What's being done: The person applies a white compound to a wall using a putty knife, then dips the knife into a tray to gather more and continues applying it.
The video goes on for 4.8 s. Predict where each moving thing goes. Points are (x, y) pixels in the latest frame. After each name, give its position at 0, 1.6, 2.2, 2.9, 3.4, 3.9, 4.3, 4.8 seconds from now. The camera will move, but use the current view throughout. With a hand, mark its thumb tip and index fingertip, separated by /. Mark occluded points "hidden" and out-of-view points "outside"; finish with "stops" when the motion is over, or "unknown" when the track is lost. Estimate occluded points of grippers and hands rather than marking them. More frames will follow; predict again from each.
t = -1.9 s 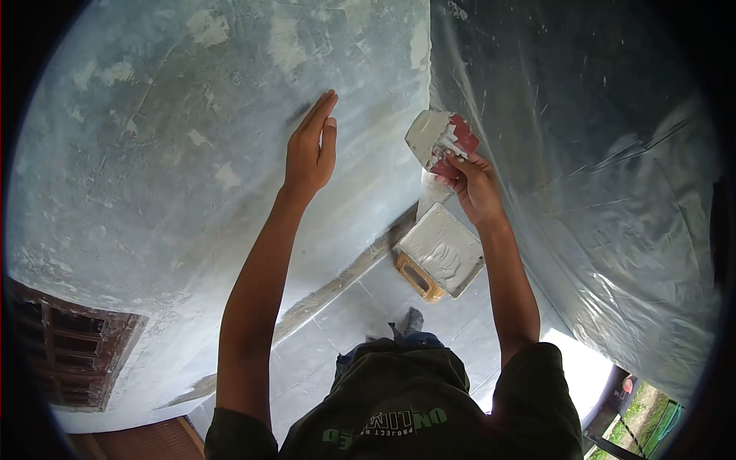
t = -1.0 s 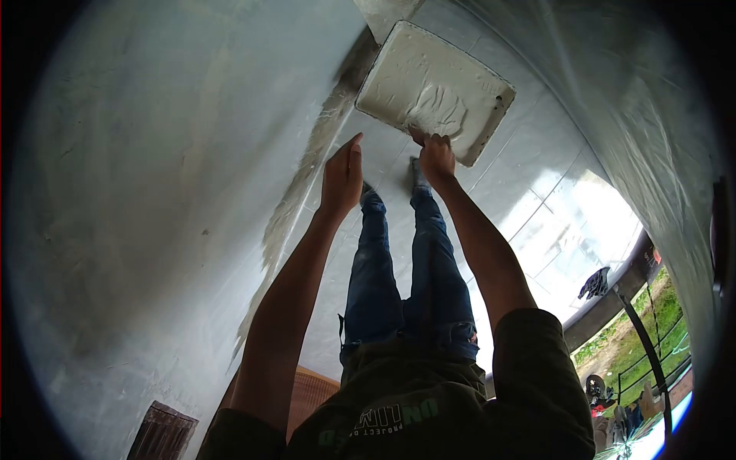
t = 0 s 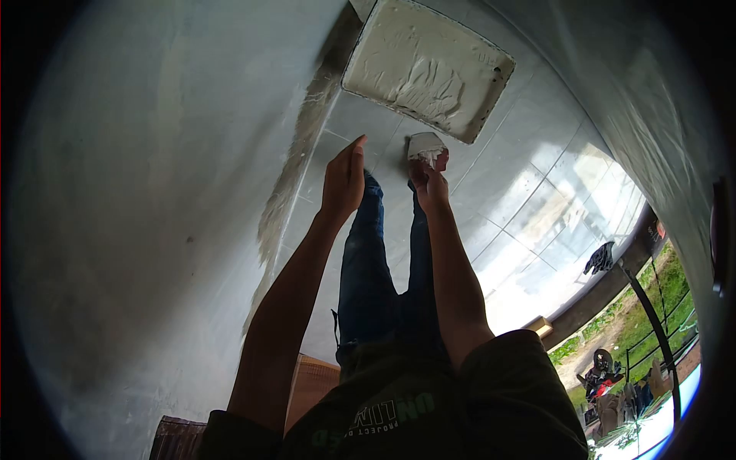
red putty knife: (427, 151) (409, 70) (426, 99) (405, 83) outside hidden hidden hidden
left hand: (356, 148)/(362, 138) (356, 160)/(362, 151) (356, 162)/(364, 153) (330, 157)/(336, 142) (30, 295)/(29, 190) unknown
right hand: (426, 162)/(423, 160) (424, 71)/(411, 65) (436, 100)/(422, 91) (417, 87)/(406, 76) (340, 3)/outside unknown

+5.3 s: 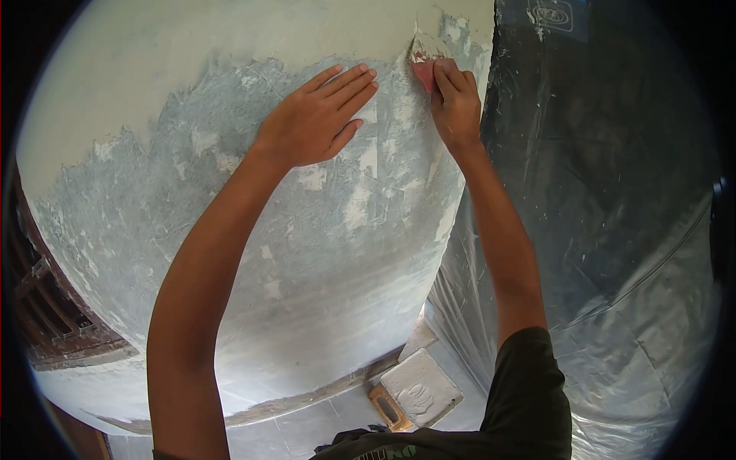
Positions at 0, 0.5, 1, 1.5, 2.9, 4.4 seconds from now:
red putty knife: (427, 61) (420, 81) (413, 82) (429, 69) (420, 48) (444, 17)
right hand: (437, 87)/(432, 64) (432, 100)/(427, 78) (428, 102)/(423, 77) (436, 86)/(436, 69) (427, 74)/(428, 54) (450, 34)/(450, 13)

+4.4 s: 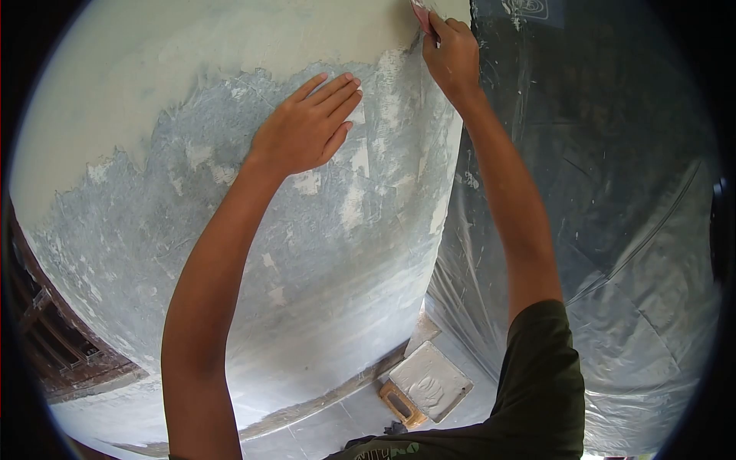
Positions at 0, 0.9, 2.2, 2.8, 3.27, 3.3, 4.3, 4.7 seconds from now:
red putty knife: (422, 15) (379, 46) (383, 64) (371, 78) (391, 75) (389, 76) (370, 83) (402, 33)
left hand: (343, 120)/(355, 92) (314, 138)/(332, 106) stops
right hand: (429, 31)/(428, 11) (386, 72)/(388, 61) (391, 90)/(391, 85) (384, 103)/(383, 99) (403, 92)/(403, 82) (402, 100)/(401, 91) (388, 105)/(387, 88) (412, 54)/(414, 40)

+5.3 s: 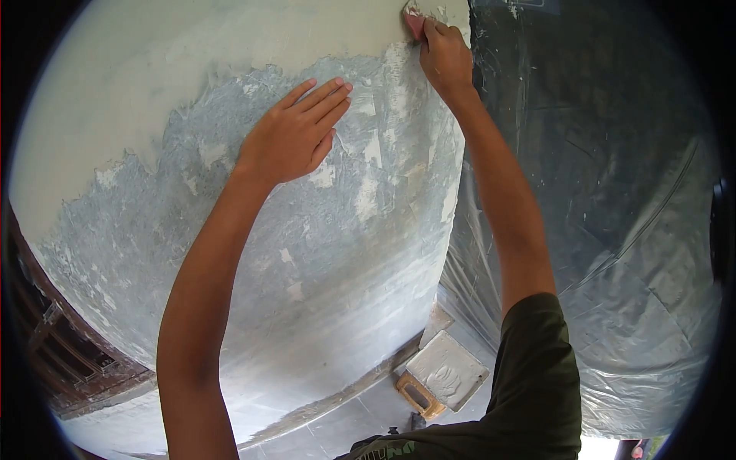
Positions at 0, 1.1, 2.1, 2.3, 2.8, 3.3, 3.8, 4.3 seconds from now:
red putty knife: (414, 20) (397, 60) (413, 24) (390, 72) (387, 65) (393, 54) (395, 47) (394, 41)
right hand: (427, 40)/(427, 24) (410, 81)/(407, 67) (424, 45)/(423, 35) (403, 96)/(403, 85) (397, 90)/(397, 83) (402, 82)/(403, 74) (403, 75)/(405, 66) (398, 72)/(402, 59)

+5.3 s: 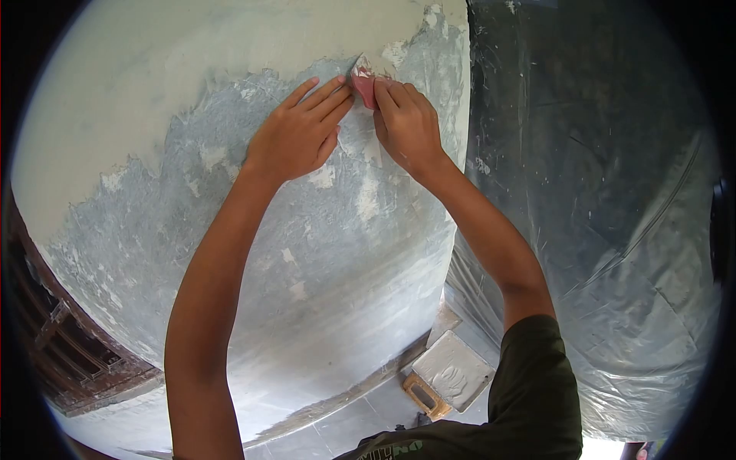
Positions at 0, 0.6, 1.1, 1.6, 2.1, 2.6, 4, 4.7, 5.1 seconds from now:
red putty knife: (365, 80) (396, 45) (398, 41) (405, 28) (405, 112) (478, 250) (432, 397) (453, 395) (440, 387)
right hand: (385, 97)/(380, 82) (403, 74)/(405, 58) (405, 68)/(408, 54) (413, 53)/(412, 41) (410, 137)/(407, 110) (486, 257)/(481, 247) (436, 402)/(435, 397) (457, 400)/(456, 398) (448, 388)/(445, 389)

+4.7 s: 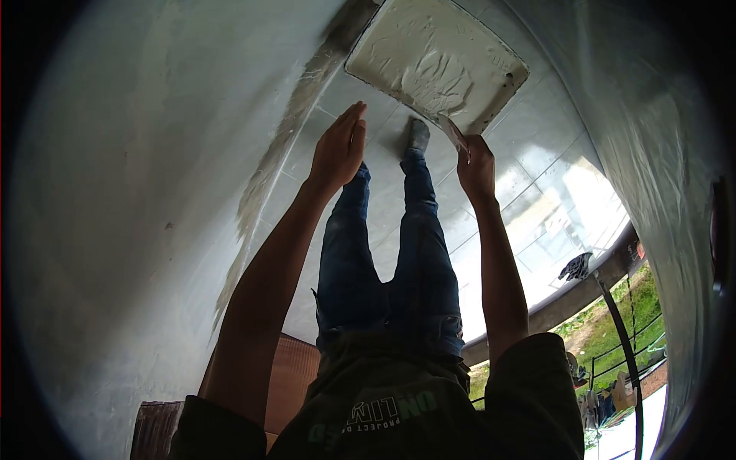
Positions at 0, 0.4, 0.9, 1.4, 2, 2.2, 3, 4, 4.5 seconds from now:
red putty knife: (453, 132) (421, 103) (421, 89) (418, 111) hidden hidden hidden hidden hidden
left hand: (361, 122)/(363, 105) (362, 134)/(364, 118) (366, 134)/(367, 118) (328, 123)/(330, 96) unknown
right hand: (463, 145)/(459, 139) (439, 108)/(433, 107) (431, 92)/(417, 82) (434, 115)/(418, 102) unknown

